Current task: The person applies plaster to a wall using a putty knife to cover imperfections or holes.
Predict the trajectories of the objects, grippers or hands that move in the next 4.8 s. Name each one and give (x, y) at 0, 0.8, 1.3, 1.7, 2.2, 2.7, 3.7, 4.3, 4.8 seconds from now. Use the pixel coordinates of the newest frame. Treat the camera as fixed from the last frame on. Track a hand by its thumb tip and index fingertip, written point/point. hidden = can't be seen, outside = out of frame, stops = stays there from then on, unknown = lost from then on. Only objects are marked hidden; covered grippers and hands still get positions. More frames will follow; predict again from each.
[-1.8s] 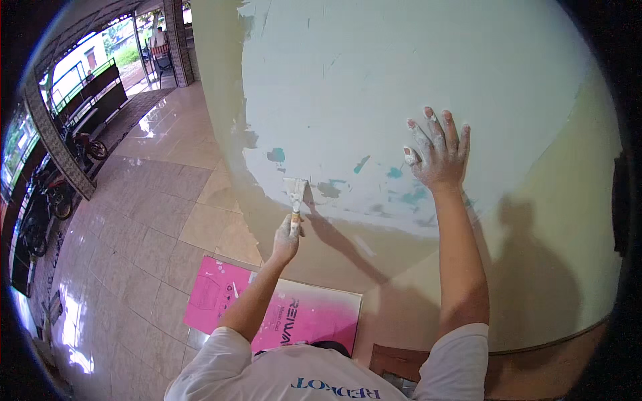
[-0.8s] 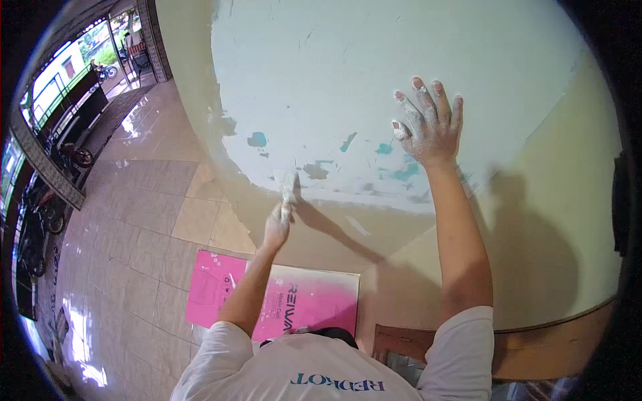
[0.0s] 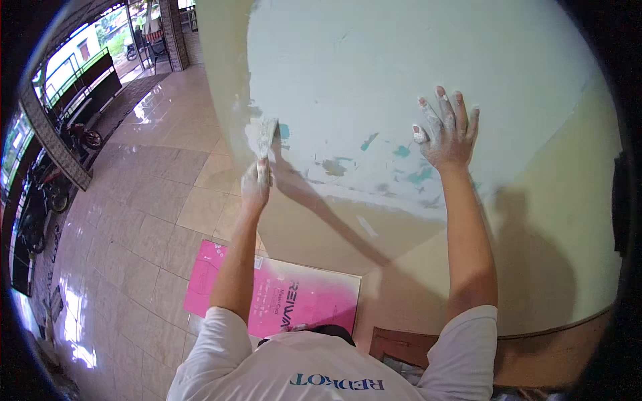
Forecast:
putty knife with yellow handle: (263, 149) (265, 180) (269, 171) (261, 128) (293, 166) (301, 183) (290, 115) (276, 95) (298, 149)
left hand: (263, 162)/(271, 176) (265, 184)/(273, 199) (269, 179)/(276, 194) (263, 143)/(272, 159) (291, 179)/(292, 188) (300, 198)/(301, 205) (289, 125)/(296, 146) (274, 100)/(277, 126) (290, 154)/(295, 171)

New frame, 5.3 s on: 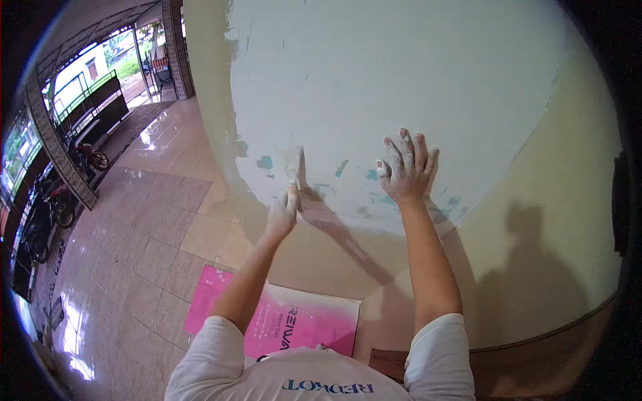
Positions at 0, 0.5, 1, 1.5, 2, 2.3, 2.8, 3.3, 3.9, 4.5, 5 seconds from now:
putty knife with yellow handle: (293, 177) (345, 216) (394, 196) (382, 193) (406, 166) (389, 224) (392, 237) (370, 226) (360, 198) (330, 211) (341, 233)
left hand: (300, 187)/(304, 195) (326, 223)/(337, 241) (319, 150)/(321, 128) (316, 156)/(318, 133) (313, 156)/(314, 132) (317, 155)/(317, 130) (309, 159)/(307, 134) (315, 166)/(313, 138) (286, 186)/(287, 163) (279, 159)/(276, 133) (281, 160)/(276, 134)
right hand: (388, 164)/(393, 143) (343, 242)/(336, 229) (385, 213)/(385, 208) (378, 206)/(371, 210) (402, 185)/(390, 192) (386, 231)/(379, 235) (388, 243)/(381, 248) (370, 236)/(365, 238) (351, 213)/(350, 218) (326, 214)/(322, 222) (338, 234)/(330, 240)

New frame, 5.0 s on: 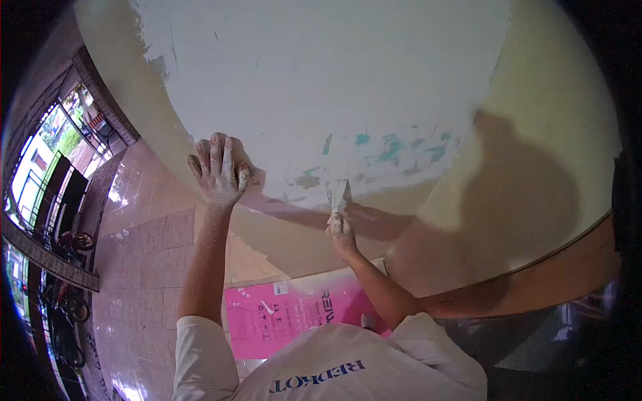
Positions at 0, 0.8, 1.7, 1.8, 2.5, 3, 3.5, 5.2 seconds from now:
putty knife with yellow handle: (336, 206) (386, 171) (383, 145) (394, 151) (423, 182) (418, 196) (417, 197) (418, 205)
left hand: (242, 162)/(225, 138) (303, 180)/(288, 152) (310, 170)/(303, 146) (310, 169)/(303, 145) (348, 170)/(344, 148) (344, 172)/(340, 150) stops
right hand: (334, 208)/(329, 218) (386, 189)/(386, 189) (387, 165)/(379, 173) (394, 168)/(385, 175) (425, 183)/(415, 186) (422, 194)/(413, 196) (421, 196)/(412, 203) (420, 213)/(419, 208)

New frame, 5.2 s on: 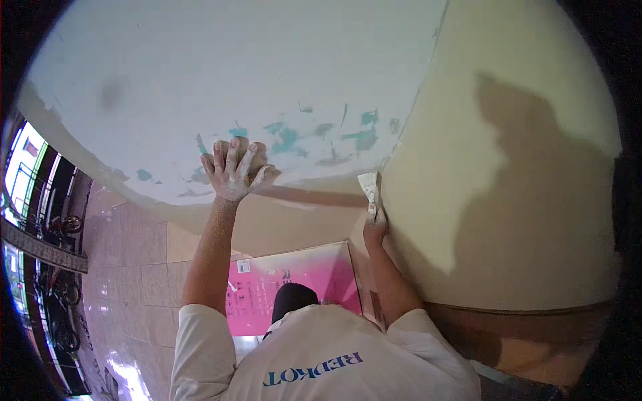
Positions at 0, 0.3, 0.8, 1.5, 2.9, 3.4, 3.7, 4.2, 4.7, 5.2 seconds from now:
putty knife with yellow handle: (371, 196) (352, 198) (353, 193) (348, 192) (317, 195) (317, 191) (289, 190) (302, 206) (289, 197) (278, 208)
left hand: (265, 166)/(253, 143) (268, 163)/(254, 140) (268, 164)/(255, 141) (266, 165)/(253, 142) (204, 192)/(173, 164) (210, 193)/(181, 169) (203, 192)/(179, 173) (211, 192)/(189, 175) (215, 196)/(192, 175) (217, 197)/(193, 174)
right hand: (371, 206)/(374, 199) (356, 206)/(352, 210) (351, 195)/(348, 198) (348, 194)/(343, 201) (315, 195)/(311, 202) (310, 195)/(307, 197) (291, 196)/(285, 199) (302, 217)/(305, 212) (288, 206)/(292, 203) (275, 214)/(280, 212)

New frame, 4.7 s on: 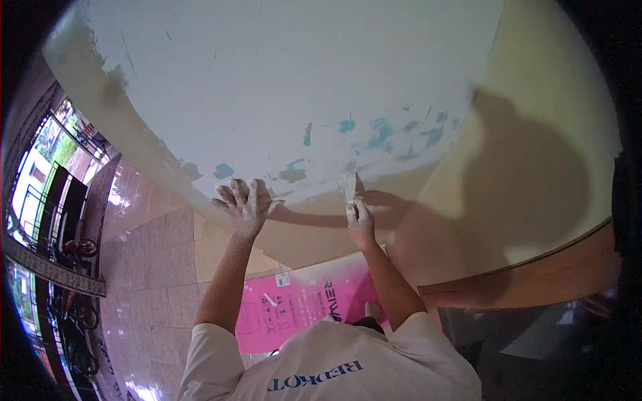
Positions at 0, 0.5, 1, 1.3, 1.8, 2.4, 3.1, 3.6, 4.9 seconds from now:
putty knife with yellow handle: (350, 197) (339, 210) (328, 211) (320, 205) (361, 188) (378, 126) (359, 133) (324, 127) (239, 211)
left hand: (273, 203)/(254, 179) (276, 203)/(256, 178) (272, 208)/(260, 182) (270, 209)/(260, 183) (284, 201)/(264, 173) (307, 116)/(288, 81) (254, 84)/(233, 46) (215, 113)/(180, 87) (245, 223)/(253, 217)
right hand: (351, 207)/(352, 203) (339, 215)/(340, 214) (328, 216)/(331, 214) (323, 213)/(325, 210) (357, 200)/(358, 198) (378, 140)/(376, 146) (362, 148)/(357, 149) (328, 142)/(321, 148) (338, 83)/(332, 57)

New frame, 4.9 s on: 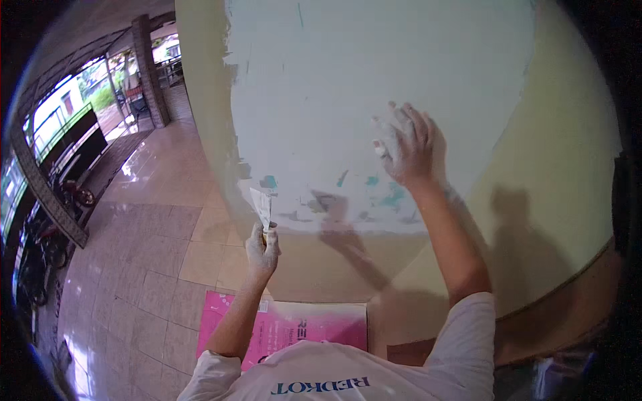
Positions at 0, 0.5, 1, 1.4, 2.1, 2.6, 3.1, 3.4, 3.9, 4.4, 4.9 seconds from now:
putty knife with yellow handle: (265, 219) (270, 201) (268, 175) (251, 119) (273, 166) (284, 170) (283, 251) (277, 237) (261, 235) (248, 205) (250, 197)
left hand: (268, 229)/(273, 228) (269, 212)/(276, 209) (269, 182)/(280, 192) (252, 136)/(263, 151) (277, 176)/(284, 189) (289, 185)/(297, 197) (283, 262)/(292, 261) (286, 251)/(277, 246) (261, 238)/(269, 244) (250, 215)/(258, 224) (252, 208)/(259, 215)
right hand: (375, 145)/(378, 125) (386, 118)/(375, 90) (387, 118)/(375, 90) (387, 118)/(378, 90) (386, 118)/(377, 91) (384, 118)/(376, 92) (382, 113)/(373, 88) (380, 133)/(376, 105) (359, 174)/(357, 153) (362, 174)/(360, 153) (374, 140)/(376, 115)

